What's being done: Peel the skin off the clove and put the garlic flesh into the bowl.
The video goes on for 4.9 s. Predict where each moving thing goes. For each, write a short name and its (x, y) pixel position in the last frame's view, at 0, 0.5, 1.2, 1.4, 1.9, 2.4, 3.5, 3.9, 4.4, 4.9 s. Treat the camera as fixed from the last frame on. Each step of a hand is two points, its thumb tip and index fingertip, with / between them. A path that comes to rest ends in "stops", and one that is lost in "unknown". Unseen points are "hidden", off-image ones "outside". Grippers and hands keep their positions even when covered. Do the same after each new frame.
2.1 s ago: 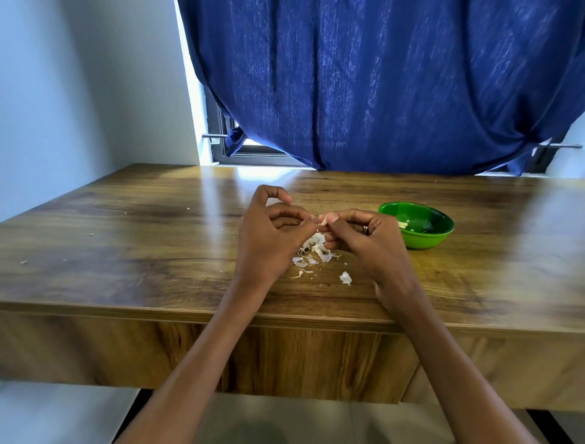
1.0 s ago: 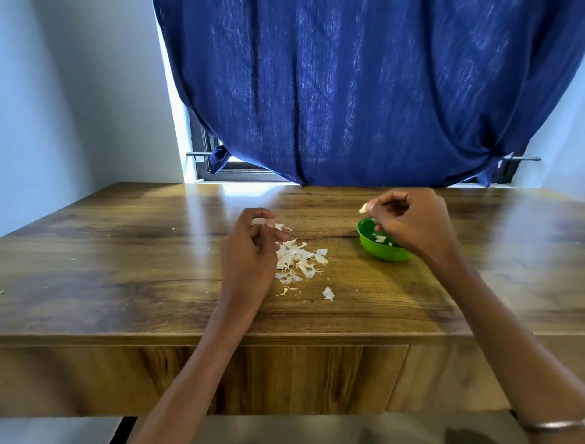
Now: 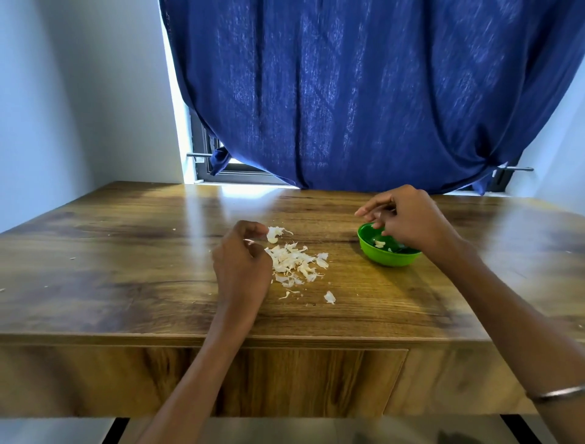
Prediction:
garlic clove with papery skin: hidden hidden hidden hidden hidden hidden hidden (272, 253) (290, 240) (308, 240)
left hand: (251, 251)/(265, 229) (243, 254)/(259, 231) (237, 255)/(246, 234) (239, 254)/(248, 233) (245, 252)/(253, 234) (245, 252)/(253, 235) (246, 251)/(256, 236) (244, 251)/(254, 236) (277, 232)/(287, 226) (308, 239)/(316, 234)
right hand: (380, 213)/(360, 217) (289, 258)/(280, 253) (267, 259)/(264, 255) (273, 260)/(270, 256) (288, 246)/(277, 246) (279, 258)/(276, 253) (276, 258)/(270, 258) (272, 257)/(263, 243) (293, 238)/(292, 231) (306, 243)/(306, 227)

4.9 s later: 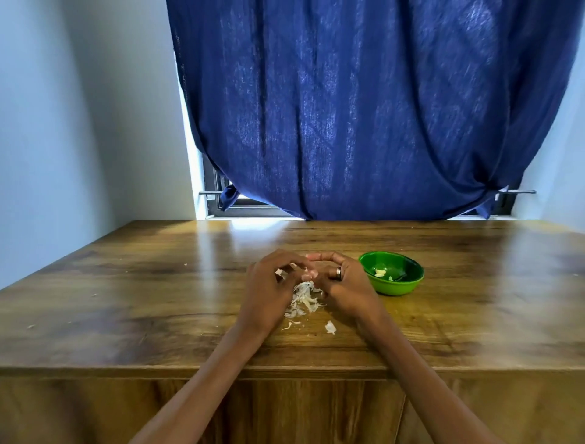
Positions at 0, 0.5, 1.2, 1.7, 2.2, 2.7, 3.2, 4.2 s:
left hand: (308, 271)/(314, 266) (309, 272)/(306, 266) (312, 279)/(305, 257) (310, 278)/(303, 258) (303, 272)/(297, 261) (306, 261)/(298, 242) (299, 263)/(287, 244) (295, 275)/(299, 259)
right hand: (306, 274)/(306, 259) (312, 273)/(304, 266) (305, 278)/(300, 276) (305, 277)/(298, 274) (312, 274)/(303, 267) (314, 267)/(308, 255) (305, 274)/(301, 263) (311, 277)/(308, 260)

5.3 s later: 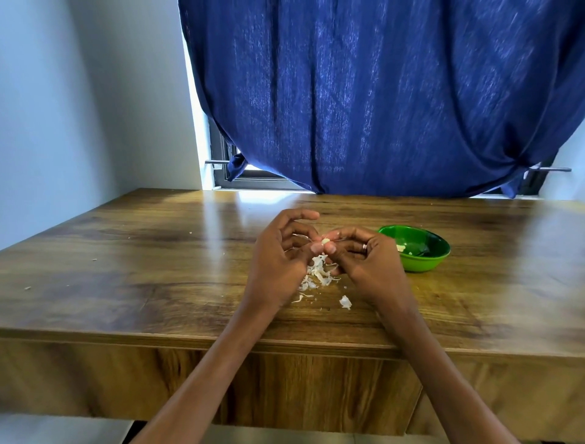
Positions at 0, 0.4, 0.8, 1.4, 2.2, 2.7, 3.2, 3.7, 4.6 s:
garlic clove with papery skin: (325, 242) (322, 244) (323, 244) (323, 245) (330, 236) (327, 244) (330, 241) (327, 241) (325, 229)
left hand: (329, 246)/(318, 217) (319, 249)/(315, 219) (319, 247)/(323, 210) (318, 246)/(320, 216) (325, 242)/(312, 209) (324, 247)/(319, 214) (328, 247)/(320, 212) (317, 239)/(315, 223) (319, 226)/(303, 195)
right hand: (322, 246)/(326, 240) (318, 251)/(326, 252) (321, 251)/(326, 250) (319, 252)/(321, 250) (328, 240)/(325, 228) (330, 237)/(323, 238) (329, 240)/(324, 238) (325, 238)/(330, 242) (327, 237)/(327, 229)

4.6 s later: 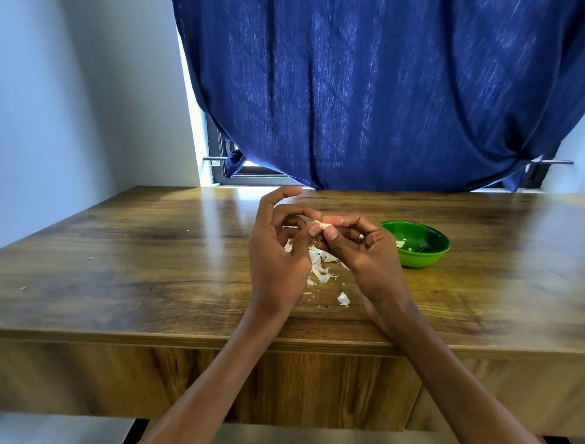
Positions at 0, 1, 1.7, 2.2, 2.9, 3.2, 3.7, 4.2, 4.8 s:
garlic clove with papery skin: (323, 225) (316, 232) (327, 231) (339, 222) (336, 223) (333, 223) (328, 228) (330, 231) (330, 232)
left hand: (316, 223)/(299, 191) (302, 229)/(298, 218) (301, 235)/(318, 219) (302, 233)/(311, 217) (315, 241)/(319, 226) (320, 227)/(313, 209) (323, 233)/(310, 204) (328, 232)/(315, 204) (319, 229)/(299, 203)
right hand: (324, 234)/(324, 226) (324, 234)/(313, 230) (325, 237)/(318, 234) (337, 226)/(329, 224) (336, 226)/(334, 220) (333, 228)/(331, 219) (328, 233)/(327, 224) (327, 235)/(328, 227) (332, 232)/(330, 226)

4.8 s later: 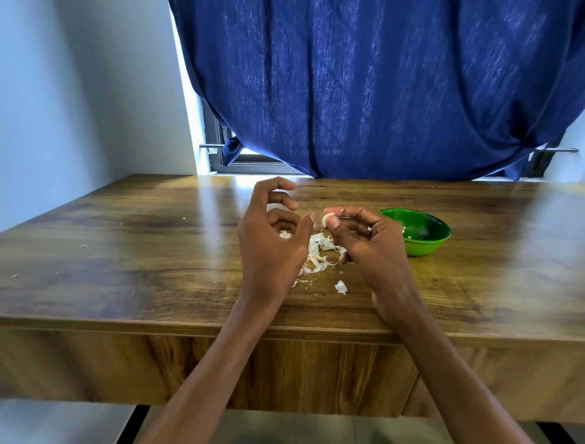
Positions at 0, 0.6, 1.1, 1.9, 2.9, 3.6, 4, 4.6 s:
left hand: (316, 216)/(296, 188) (327, 218)/(311, 193) (316, 227)/(311, 206) (320, 217)/(312, 189) (311, 222)/(307, 198) (297, 231)/(304, 205) (301, 227)/(309, 192) (304, 226)/(305, 195)
right hand: (329, 219)/(328, 212) (328, 222)/(327, 213) (322, 232)/(322, 227) (327, 221)/(323, 213) (323, 225)/(322, 218) stops

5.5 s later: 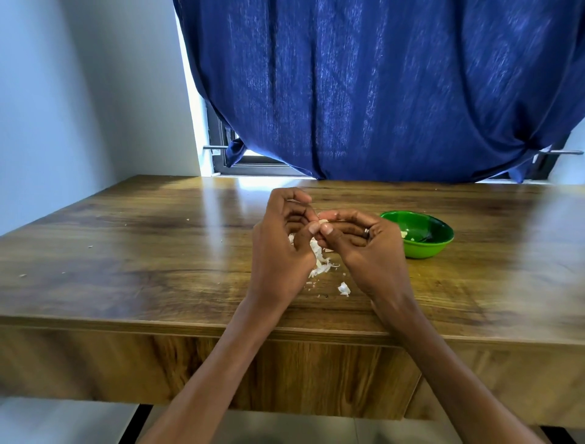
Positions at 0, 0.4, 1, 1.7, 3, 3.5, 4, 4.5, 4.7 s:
left hand: (312, 223)/(305, 199) (318, 232)/(307, 212) (315, 234)/(312, 216) (323, 229)/(311, 203) (327, 217)/(302, 200) (326, 219)/(308, 193) (322, 227)/(304, 204) (326, 221)/(304, 196) (324, 222)/(308, 201)
right hand: (322, 228)/(321, 217) (319, 234)/(324, 230) (319, 231)/(323, 226) (322, 229)/(323, 221) (330, 225)/(327, 215) (329, 222)/(326, 215) (324, 226)/(324, 222) (328, 222)/(326, 210) (329, 221)/(328, 212)

